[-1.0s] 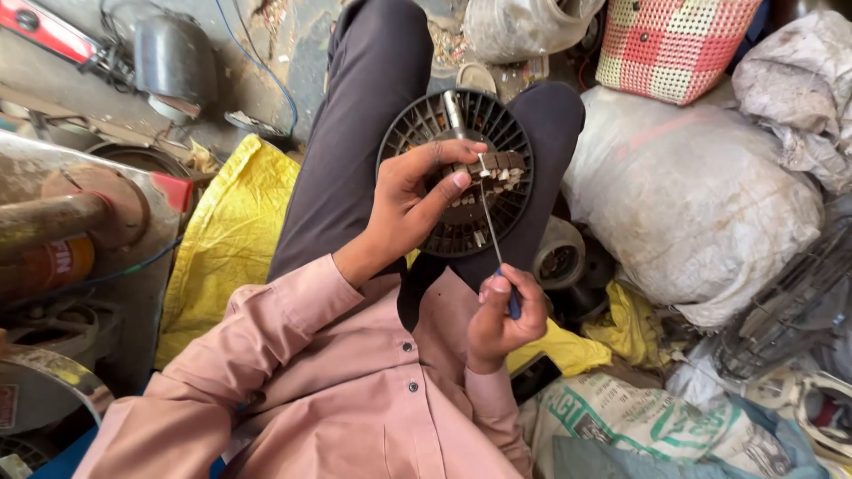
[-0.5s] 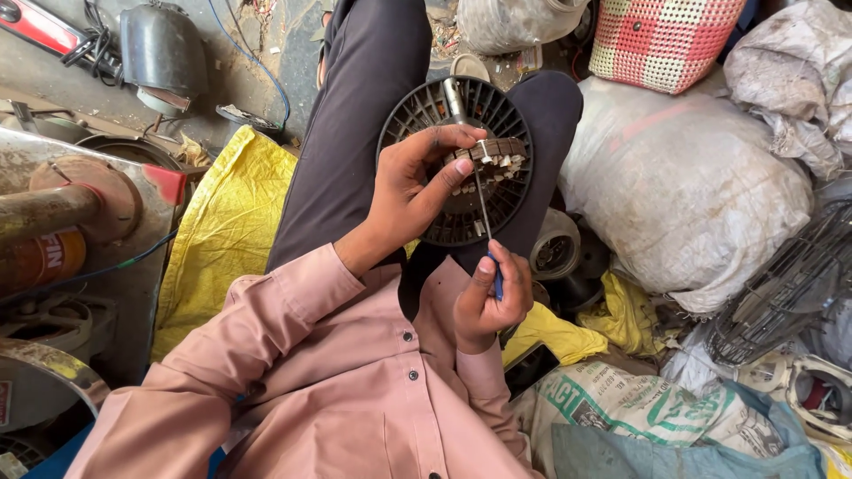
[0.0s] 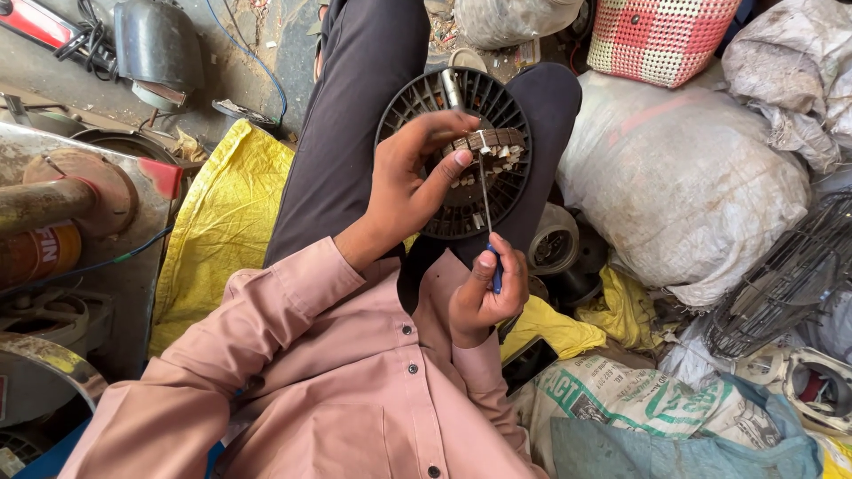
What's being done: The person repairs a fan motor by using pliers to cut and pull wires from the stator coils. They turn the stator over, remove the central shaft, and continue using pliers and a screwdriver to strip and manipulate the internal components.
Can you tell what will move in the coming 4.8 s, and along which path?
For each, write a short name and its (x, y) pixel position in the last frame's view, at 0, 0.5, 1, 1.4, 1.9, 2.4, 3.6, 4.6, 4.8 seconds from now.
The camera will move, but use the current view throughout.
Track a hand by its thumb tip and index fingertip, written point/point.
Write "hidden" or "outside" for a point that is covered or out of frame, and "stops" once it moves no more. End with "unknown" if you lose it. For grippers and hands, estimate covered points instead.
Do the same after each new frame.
blue-handled screwdriver: (490, 236) (475, 229) (547, 188) (500, 228) (502, 237) (500, 225) (496, 234) (493, 220) (528, 191)
left hand: (466, 152)/(464, 127) (470, 156)/(461, 138) (468, 155)/(458, 139) (462, 162)/(454, 148) (472, 164)/(447, 152) (473, 162)/(454, 152) (369, 58)/(373, 46) (474, 138)/(480, 121) (474, 136)/(481, 112)
right hand: (491, 252)/(495, 235) (474, 253)/(476, 230) (561, 184)/(545, 178) (498, 224)/(494, 199) (514, 238)/(498, 220) (503, 218)/(491, 204) (494, 242)/(493, 219) (488, 212)/(486, 194) (523, 183)/(512, 170)

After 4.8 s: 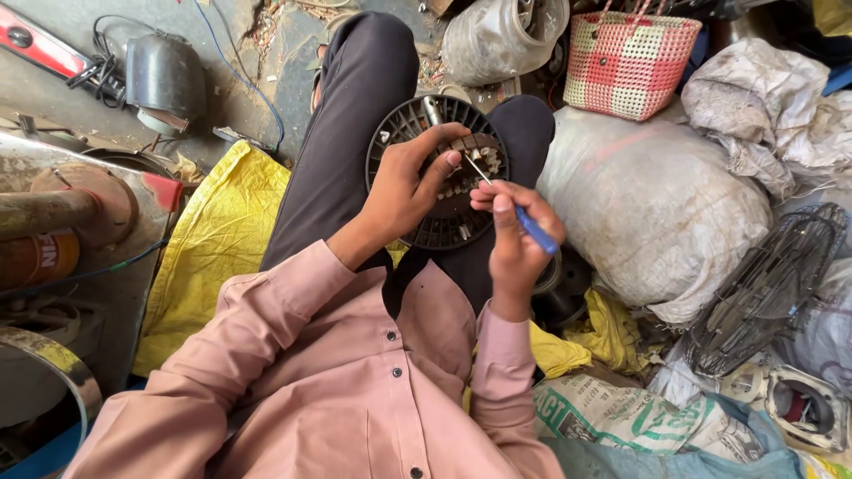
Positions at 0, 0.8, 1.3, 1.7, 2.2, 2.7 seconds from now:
blue-handled screwdriver: (507, 204) (491, 235) (499, 225) (477, 217) (479, 224) (488, 256)
left hand: (457, 153)/(463, 132) (457, 161)/(462, 129) (459, 160)/(463, 128) (456, 162)/(463, 127) (456, 135)/(462, 139) (472, 137)/(477, 125)
right hand: (502, 196)/(493, 185) (491, 234)/(485, 215) (507, 224)/(495, 210) (467, 205)/(462, 198) (472, 221)/(466, 207) (490, 264)/(480, 244)

